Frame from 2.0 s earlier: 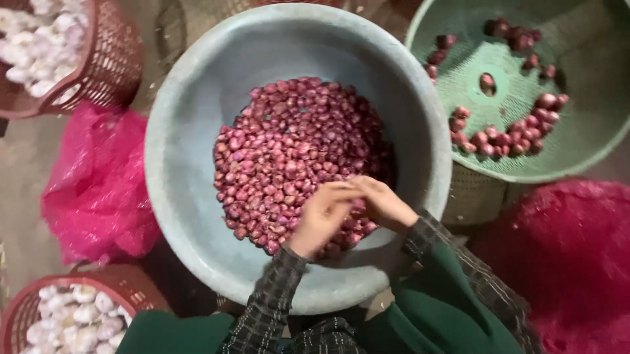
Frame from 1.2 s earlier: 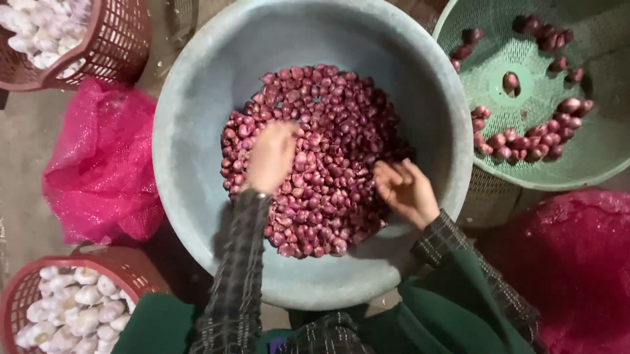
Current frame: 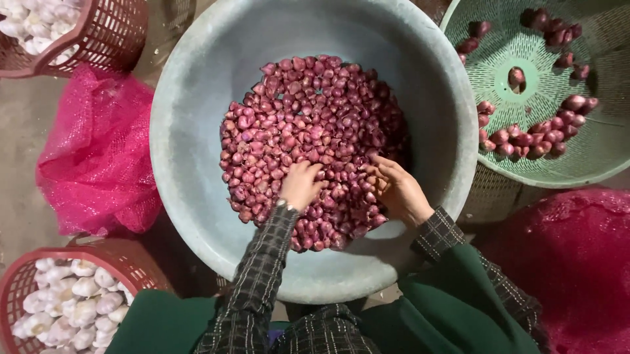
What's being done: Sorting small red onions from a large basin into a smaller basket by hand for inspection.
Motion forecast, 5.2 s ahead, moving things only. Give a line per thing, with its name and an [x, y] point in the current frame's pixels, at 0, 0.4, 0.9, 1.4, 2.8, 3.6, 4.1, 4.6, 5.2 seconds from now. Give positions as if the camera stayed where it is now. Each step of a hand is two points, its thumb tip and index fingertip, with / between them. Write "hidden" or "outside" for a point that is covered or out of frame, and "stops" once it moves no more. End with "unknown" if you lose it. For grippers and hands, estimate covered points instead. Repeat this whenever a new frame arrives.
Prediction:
handful of small red onions: [382, 187] [402, 175] [393, 179] [381, 185] [384, 190] [386, 184] [381, 176] stops
left hand: [319, 182]/[318, 166] [325, 174]/[323, 169] [380, 166]/[387, 156] [309, 128]/[299, 123] [346, 153]/[349, 136] [366, 155]/[373, 145] [368, 173]/[374, 159] [371, 181]/[372, 164] [362, 175]/[369, 163]
right hand: [380, 163]/[375, 156] [407, 156]/[406, 148] [397, 161]/[396, 154] [382, 160]/[370, 162] [387, 166]/[379, 166] [388, 165]/[383, 164] [370, 172]/[371, 166] [376, 179]/[375, 166] [367, 177]/[369, 161]

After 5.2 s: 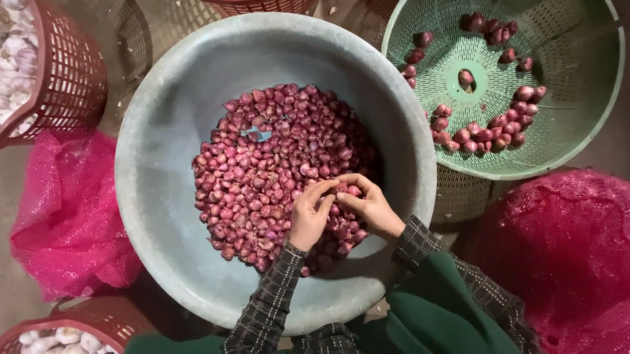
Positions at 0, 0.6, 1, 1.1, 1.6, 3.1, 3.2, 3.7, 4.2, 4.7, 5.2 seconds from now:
handful of small red onions: [351, 192] [486, 113] hidden hidden hidden hidden hidden hidden hidden hidden hidden
left hand: [331, 192]/[335, 180] [316, 179]/[320, 165] [325, 207]/[324, 189] [331, 205]/[327, 187] [319, 195]/[326, 184] [279, 126]/[274, 130] [264, 110]/[259, 106] [261, 136]/[259, 137] [284, 176]/[280, 168] [287, 193]/[282, 182] [152, 216]/[135, 215]
right hand: [337, 194]/[337, 178] [466, 142]/[452, 125] [347, 175]/[345, 165] [345, 179]/[343, 170] [340, 194]/[336, 184] [361, 175]/[354, 170] [363, 171]/[356, 169] [369, 168]/[359, 168] [372, 165]/[364, 165] [371, 166]/[364, 165] [377, 161]/[368, 161]

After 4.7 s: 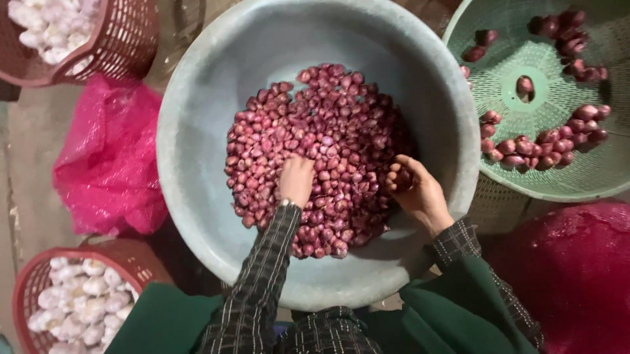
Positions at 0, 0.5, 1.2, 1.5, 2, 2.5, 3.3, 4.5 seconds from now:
handful of small red onions: [402, 179] [406, 176] [409, 180] hidden hidden hidden [368, 189] [404, 179]
left hand: [312, 172]/[309, 160] [183, 171]/[168, 167] [369, 169]/[373, 156] [318, 125]/[324, 114] [276, 129]/[271, 132] [331, 145]/[331, 137] [360, 185]/[359, 181] [363, 155]/[365, 149]
right hand: [407, 157]/[398, 155] [414, 152]/[404, 151] [414, 156]/[404, 154] [373, 191]/[369, 182] [357, 229]/[355, 226] [361, 207]/[357, 196] [369, 178]/[365, 180] [415, 159]/[407, 155]

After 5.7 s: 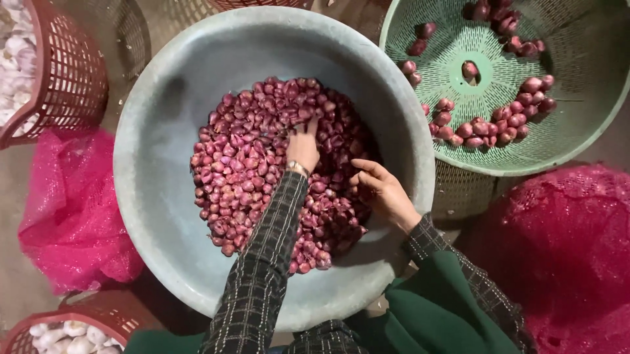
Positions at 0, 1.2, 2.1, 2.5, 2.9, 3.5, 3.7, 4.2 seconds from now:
handful of small red onions: [364, 187] [528, 120] hidden hidden hidden hidden hidden hidden
handful of small red onions: hidden hidden [356, 187] [368, 183] [342, 189] [371, 170] [369, 171] [373, 181]
left hand: [314, 147]/[315, 120] [328, 185]/[331, 169] [329, 166]/[337, 155] [262, 191]/[253, 180] [319, 192]/[313, 166] [318, 159]/[324, 148] [280, 142]/[280, 125] [254, 154]/[251, 165]
right hand: [362, 171]/[358, 161] [540, 137]/[501, 111] [362, 165]/[354, 159] [363, 161]/[354, 161] [351, 160]/[339, 164] [383, 148]/[367, 153] [380, 151]/[360, 150] [372, 158]/[368, 166]

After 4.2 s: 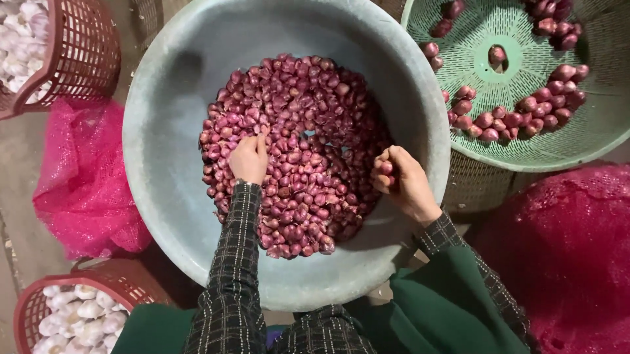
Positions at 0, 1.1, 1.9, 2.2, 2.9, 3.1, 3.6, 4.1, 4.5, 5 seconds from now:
handful of small red onions: [387, 171] [382, 170] [382, 161] [390, 160] [374, 173] [372, 174] hidden hidden hidden hidden
left hand: [265, 137]/[261, 148] [188, 167]/[186, 165] [283, 133]/[284, 133] [272, 143]/[276, 141] [256, 181]/[263, 182] [236, 180]/[243, 171] [273, 196]/[279, 176] [310, 197]/[309, 177] [303, 191]/[298, 173] [330, 238]/[330, 232]
right hand: [388, 147]/[383, 156] [384, 146]/[374, 150] [383, 146]/[375, 138] [387, 136]/[381, 142] [368, 149]/[361, 150] [366, 150]/[359, 151] [333, 187]/[326, 174] [319, 206]/[319, 196] [336, 165]/[332, 169] [354, 165]/[350, 164]

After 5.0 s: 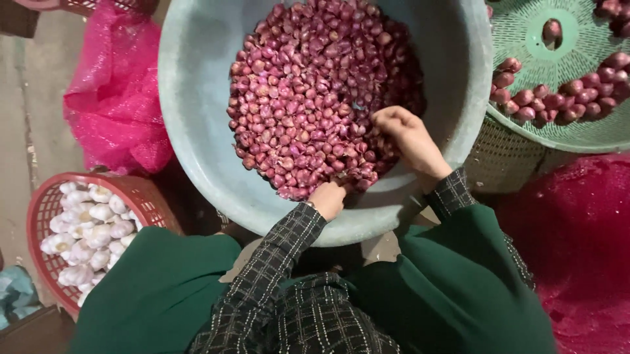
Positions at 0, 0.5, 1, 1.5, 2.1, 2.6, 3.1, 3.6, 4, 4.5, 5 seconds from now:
handful of small red onions: hidden hidden hidden [391, 141] [411, 117] [555, 51] hidden hidden hidden hidden hidden
handful of small red onions: hidden hidden hidden hidden hidden hidden hidden [399, 121] [406, 117] [411, 115] [404, 116]
small red onion: hidden hidden hidden hidden hidden hidden hidden hidden hidden [350, 133] [388, 120]
left hand: [338, 198]/[338, 192] [335, 149]/[340, 142] [348, 152]/[350, 133] [342, 178]/[345, 144] [301, 114]/[308, 90] [333, 166]/[337, 159] [347, 164]/[348, 147] [312, 109]/[313, 96] [322, 122]/[320, 111] [354, 136]/[357, 127] [390, 128]/[393, 111]
right hand: [382, 116]/[378, 116] [339, 163]/[336, 142] [362, 122]/[363, 122] [386, 108]/[380, 104] [420, 93]/[407, 82] [527, 64]/[492, 46] [358, 146]/[359, 126] [393, 106]/[390, 103] [409, 99]/[406, 103] [421, 90]/[406, 92] [426, 91]/[401, 99]

